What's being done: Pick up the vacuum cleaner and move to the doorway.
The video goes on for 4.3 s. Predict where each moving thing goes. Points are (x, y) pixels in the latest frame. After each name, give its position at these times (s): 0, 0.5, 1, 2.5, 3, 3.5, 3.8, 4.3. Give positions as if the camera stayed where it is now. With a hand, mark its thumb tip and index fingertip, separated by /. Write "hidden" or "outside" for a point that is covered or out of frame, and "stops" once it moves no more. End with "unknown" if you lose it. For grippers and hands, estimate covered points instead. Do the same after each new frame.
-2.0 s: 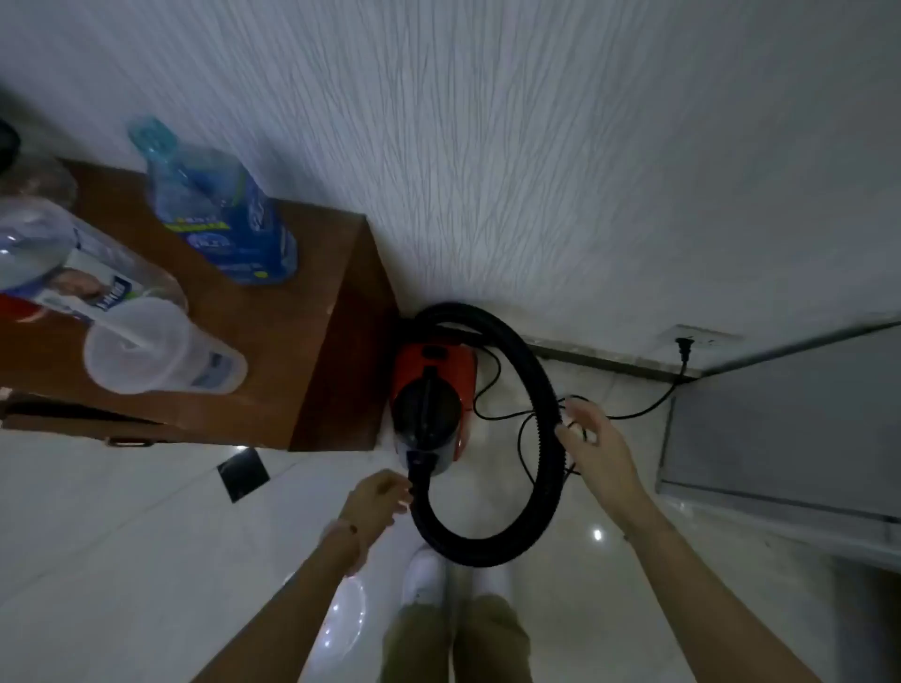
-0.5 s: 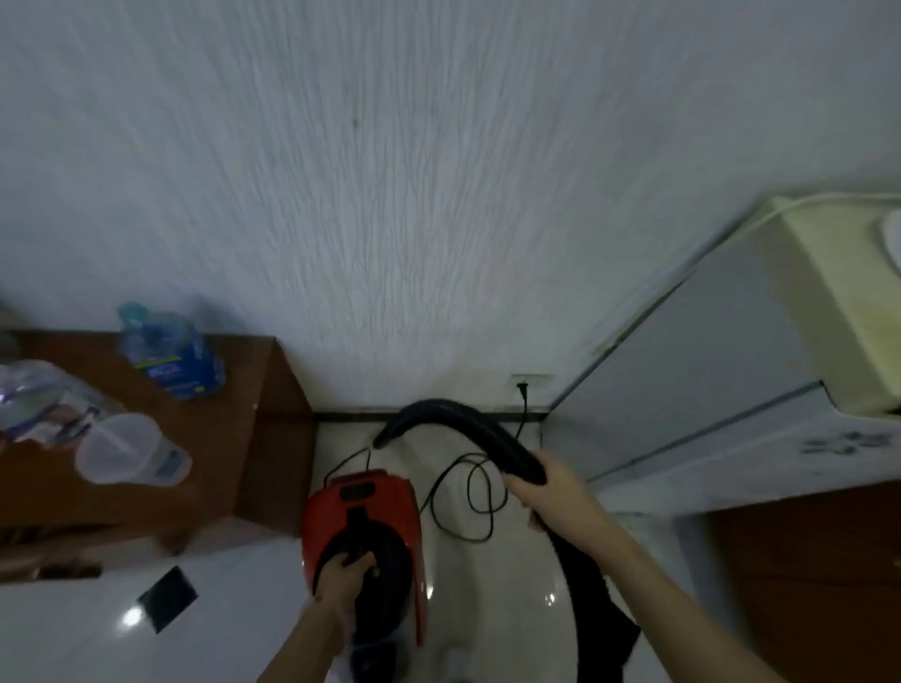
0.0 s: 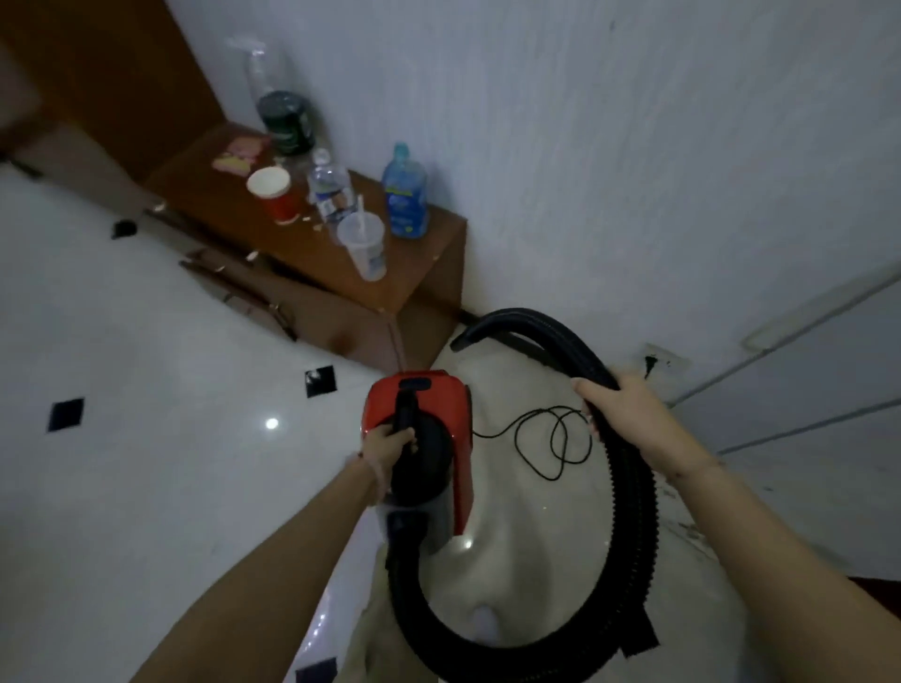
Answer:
red and black vacuum cleaner: (420, 453) (167, 603) outside outside outside outside outside outside
black vacuum hose with nozzle: (614, 415) (291, 478) outside outside outside outside outside outside
left hand: (411, 435)/(416, 436) (147, 578)/(162, 578) outside outside unknown
right hand: (570, 377)/(575, 387) (242, 455)/(257, 456) outside outside outside outside outside outside

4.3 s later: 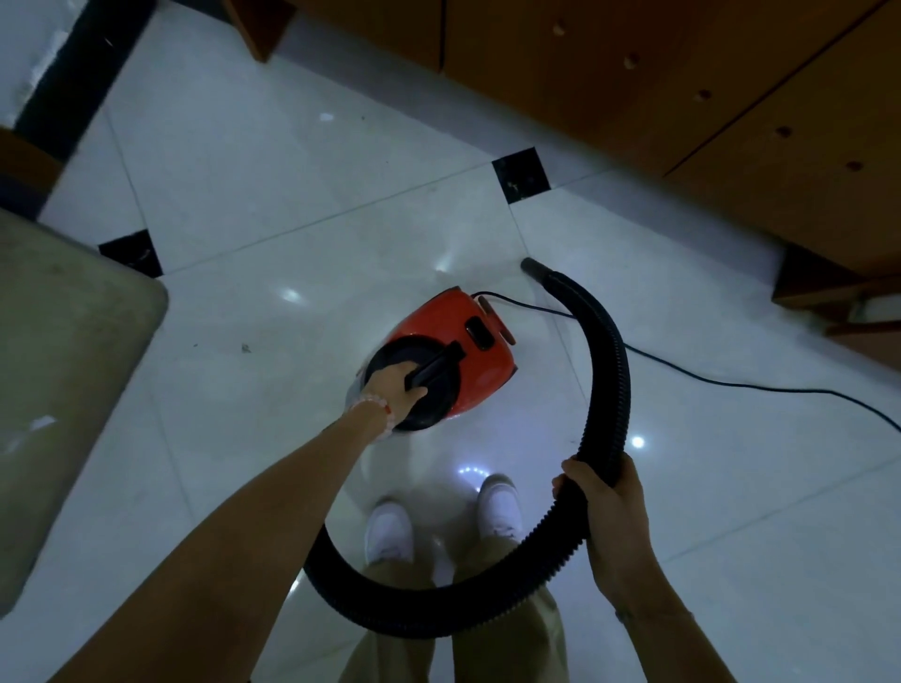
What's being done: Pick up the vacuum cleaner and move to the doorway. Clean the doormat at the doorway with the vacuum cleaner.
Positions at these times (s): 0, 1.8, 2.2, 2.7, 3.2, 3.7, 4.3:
black vacuum hose with nozzle: (591, 479) (539, 446) (320, 454) outside outside outside outside
left hand: (422, 387)/(417, 370) (497, 506)/(494, 467) (355, 560)/(336, 536) (7, 630)/(17, 627) outside outside outside
right hand: (558, 464)/(570, 449) (509, 417)/(509, 400) (272, 429)/(270, 440) outside outside outside outside

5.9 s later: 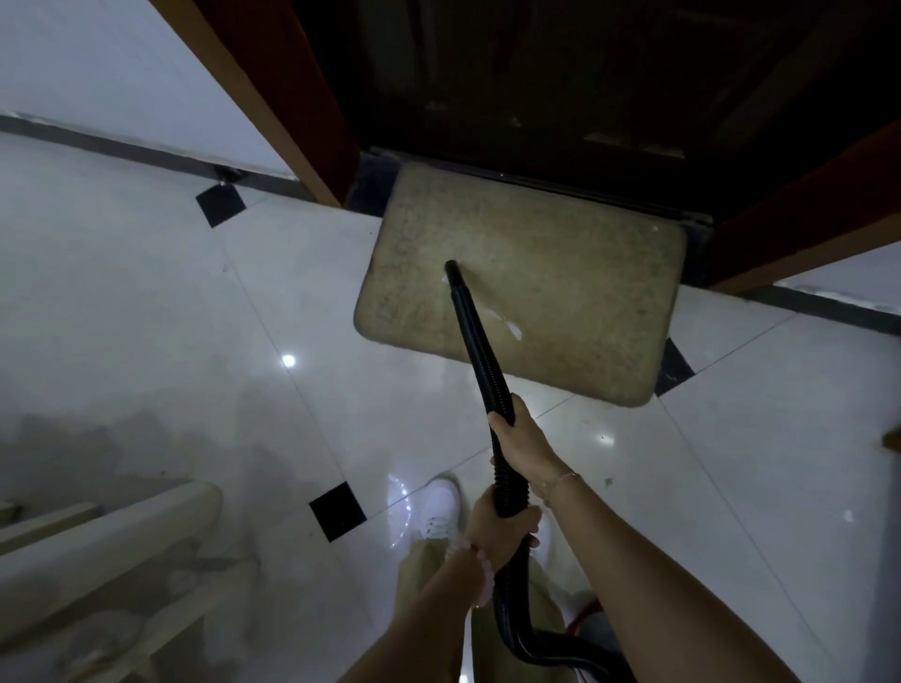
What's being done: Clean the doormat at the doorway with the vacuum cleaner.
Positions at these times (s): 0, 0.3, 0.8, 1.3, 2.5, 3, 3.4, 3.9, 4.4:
black vacuum hose with nozzle: (507, 437) (510, 449) (499, 492) (525, 523) (536, 433) (477, 348) (474, 312) (488, 313) (528, 318)
left hand: (539, 511)/(530, 503) (542, 528)/(534, 516) (538, 576)/(531, 569) (556, 621)/(554, 621) (548, 559)/(535, 538) (514, 440)/(502, 419) (497, 376)/(488, 362) (508, 367)/(498, 351) (540, 372)/(531, 348)
right hand: (488, 411)/(490, 399) (495, 425)/(494, 415) (480, 464)/(480, 455) (510, 495)/(507, 491) (521, 400)/(530, 378) (462, 331)/(475, 287) (454, 296)/(468, 266) (477, 293)/(490, 267) (517, 298)/(529, 277)

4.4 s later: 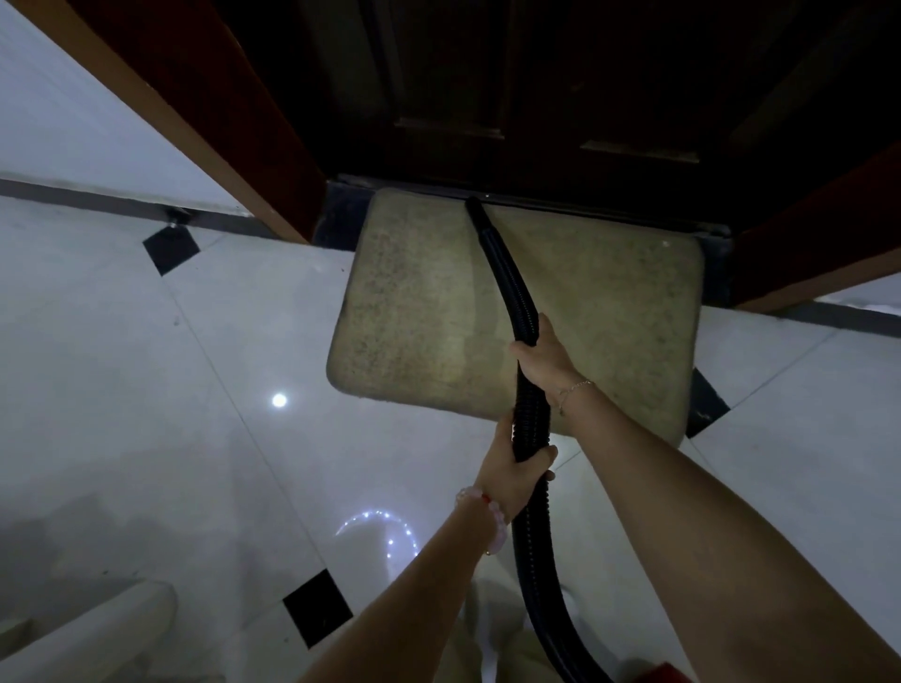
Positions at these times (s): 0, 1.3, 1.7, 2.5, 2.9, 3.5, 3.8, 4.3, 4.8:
black vacuum hose with nozzle: (532, 369) (696, 412) (726, 432) (585, 383) (529, 368) (549, 366) (566, 368) (562, 362) (539, 365)
left hand: (556, 444)/(540, 410) (720, 493)/(687, 442) (753, 520)/(720, 461) (609, 464)/(583, 418) (560, 444)/(537, 410) (575, 443)/(555, 407) (592, 445)/(569, 406) (594, 444)/(563, 403) (571, 445)/(541, 404)
right hand: (516, 342)/(529, 315) (682, 377)/(682, 363) (711, 395)/(706, 380) (569, 341)/(581, 312) (507, 335)/(523, 301) (532, 334)/(553, 303) (551, 334)/(575, 304) (540, 329)/(557, 295) (516, 333)/(532, 298)

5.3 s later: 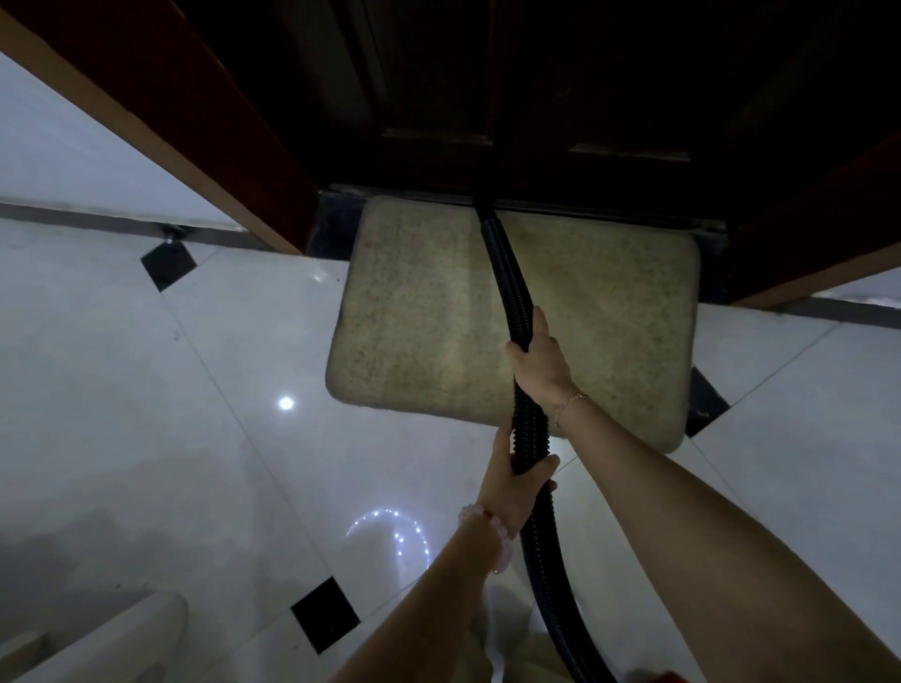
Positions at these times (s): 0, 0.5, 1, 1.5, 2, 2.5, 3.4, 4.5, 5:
black vacuum hose with nozzle: (528, 373) (528, 376) (488, 412) (463, 492) (519, 588) (657, 663) outside (618, 615) (581, 581)
left hand: (557, 453)/(531, 413) (559, 463)/(535, 421) (528, 495)/(500, 452) (519, 609)/(487, 551) outside/(535, 666) outside outside outside outside
right hand: (507, 340)/(528, 303) (508, 346)/(531, 308) (464, 381)/(472, 342) (437, 465)/(437, 429) (489, 550)/(485, 525) (624, 612)/(616, 592) (659, 674)/(643, 659) (586, 567)/(574, 549) (559, 533)/(562, 490)

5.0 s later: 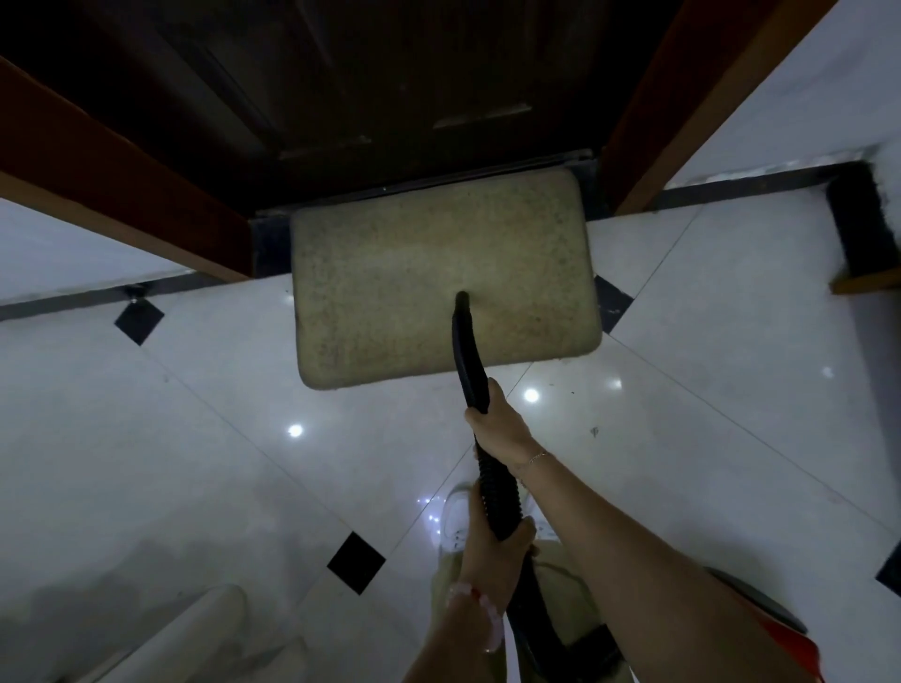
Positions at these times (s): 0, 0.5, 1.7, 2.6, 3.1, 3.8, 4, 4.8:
black vacuum hose with nozzle: (487, 434) (495, 430) (439, 393) (473, 416) (534, 431) (584, 465) (571, 481) (898, 616)
left hand: (529, 520)/(516, 481) (533, 517)/(508, 471) (480, 458)/(458, 428) (509, 495)/(488, 461) (565, 520)/(538, 473) (619, 559)/(591, 499) (613, 583)/(578, 514) outside
right hand: (470, 410)/(474, 384) (478, 412)/(477, 397) (417, 371)/(424, 343) (455, 399)/(461, 373) (518, 409)/(519, 402) (567, 440)/(563, 438) (552, 453)/(546, 446) outside/(867, 549)

